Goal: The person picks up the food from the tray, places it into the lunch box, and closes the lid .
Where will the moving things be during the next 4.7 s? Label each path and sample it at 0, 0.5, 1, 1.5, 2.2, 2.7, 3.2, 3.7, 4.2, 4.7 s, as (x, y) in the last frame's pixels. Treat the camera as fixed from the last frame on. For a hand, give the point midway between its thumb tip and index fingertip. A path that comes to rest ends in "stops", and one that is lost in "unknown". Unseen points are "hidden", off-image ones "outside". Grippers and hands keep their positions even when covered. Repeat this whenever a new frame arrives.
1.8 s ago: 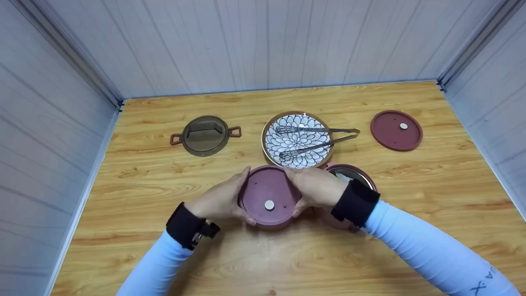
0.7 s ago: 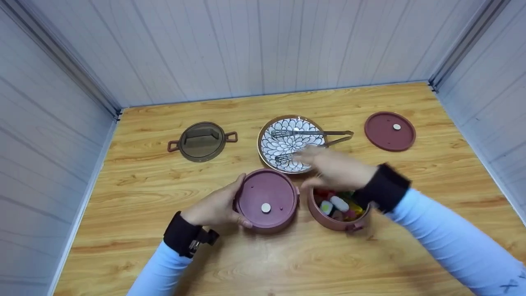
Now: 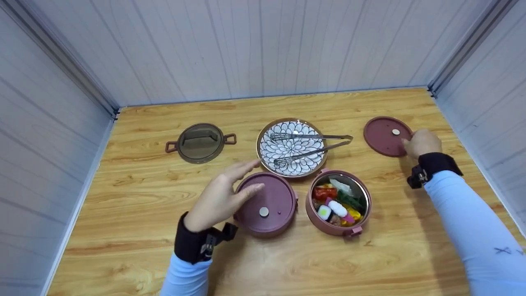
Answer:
pink inner lid with white valve: (388, 136) (390, 138) (402, 135) (363, 161) (350, 201) stops
left hand: (260, 171) (278, 180) (285, 184) (291, 186) (314, 187) (330, 203) (321, 193) stops
right hand: (403, 139) (412, 145) (423, 138) (382, 153) (347, 172) (349, 172) (351, 173) (350, 190) stops

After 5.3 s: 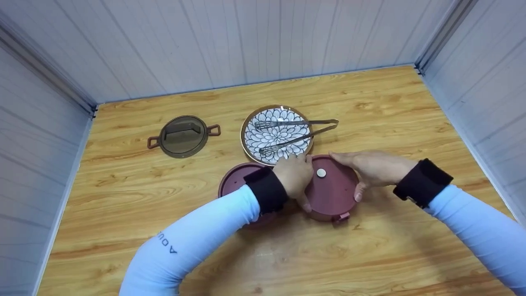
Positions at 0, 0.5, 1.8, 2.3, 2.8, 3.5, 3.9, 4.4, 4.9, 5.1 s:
left hand: (307, 180) (307, 180) (307, 181) (307, 181) (306, 181) (307, 180) (307, 181) (309, 169) (315, 165) (314, 164)
right hand: (339, 175) (340, 174) (332, 178) (340, 176) (341, 177) (340, 176) (340, 176) (342, 175) (341, 195) (339, 195)

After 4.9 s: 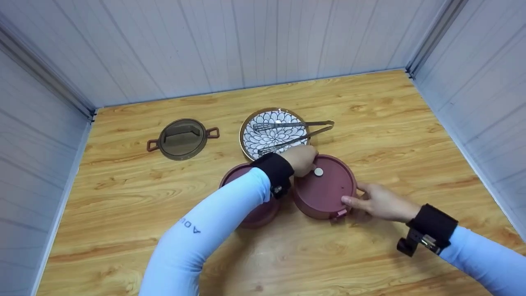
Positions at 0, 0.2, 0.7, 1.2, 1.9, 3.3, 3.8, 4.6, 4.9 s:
pink inner lid with white valve: (325, 183) (325, 183) (329, 184) (334, 182) (310, 158) (248, 182) (248, 182) (262, 179) (265, 179)
pink lunch box tier with food: (324, 197) (324, 197) (328, 197) (332, 195) (308, 173) (249, 198) (249, 198) (262, 194) (265, 195)
left hand: (312, 164) (312, 163) (301, 166) (309, 168) (280, 151) (218, 181) (218, 181) (231, 173) (233, 174)
right hand: (338, 193) (337, 192) (347, 185) (355, 173) (330, 139) (265, 159) (270, 166) (283, 167) (286, 167)

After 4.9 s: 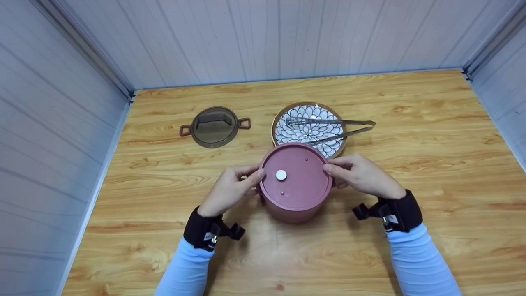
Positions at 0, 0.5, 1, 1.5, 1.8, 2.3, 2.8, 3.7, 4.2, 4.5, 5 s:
left hand: (264, 168) (261, 170) (260, 175) (260, 181) (260, 183) (259, 187) (255, 192) (251, 174) (265, 171) (267, 175) (268, 174)
right hand: (319, 167) (327, 165) (327, 175) (329, 178) (331, 178) (332, 177) (332, 181) (329, 176) (323, 169) stops

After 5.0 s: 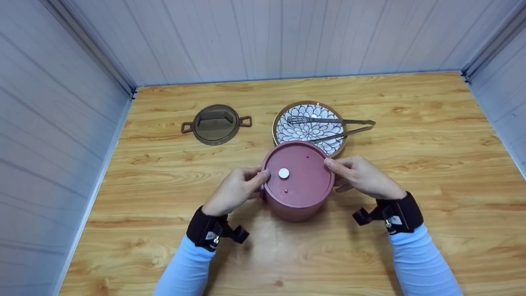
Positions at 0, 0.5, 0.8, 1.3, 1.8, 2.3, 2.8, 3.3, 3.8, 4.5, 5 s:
pink inner lid with white valve: (298, 174) (298, 175) (299, 175) (308, 176) (319, 178) stops
pink lunch box tier with food: (298, 191) (297, 191) (298, 191) (307, 192) (317, 194) stops
smoky transparent lid with handle and clasps: (216, 124) (216, 124) (216, 124) (216, 124) (216, 124) (216, 124) (216, 124) (216, 124) (219, 125) (221, 129) (239, 116)
pink lunch box base container: (296, 217) (296, 217) (296, 217) (304, 218) (314, 220) stops
left hand: (269, 170) (269, 170) (269, 170) (278, 166) (287, 168) (290, 170) (290, 170) (260, 146) (208, 111) (210, 119) (227, 103)
right hand: (320, 168) (321, 168) (321, 168) (330, 168) (340, 169) (343, 172) (343, 171) (342, 166) stops

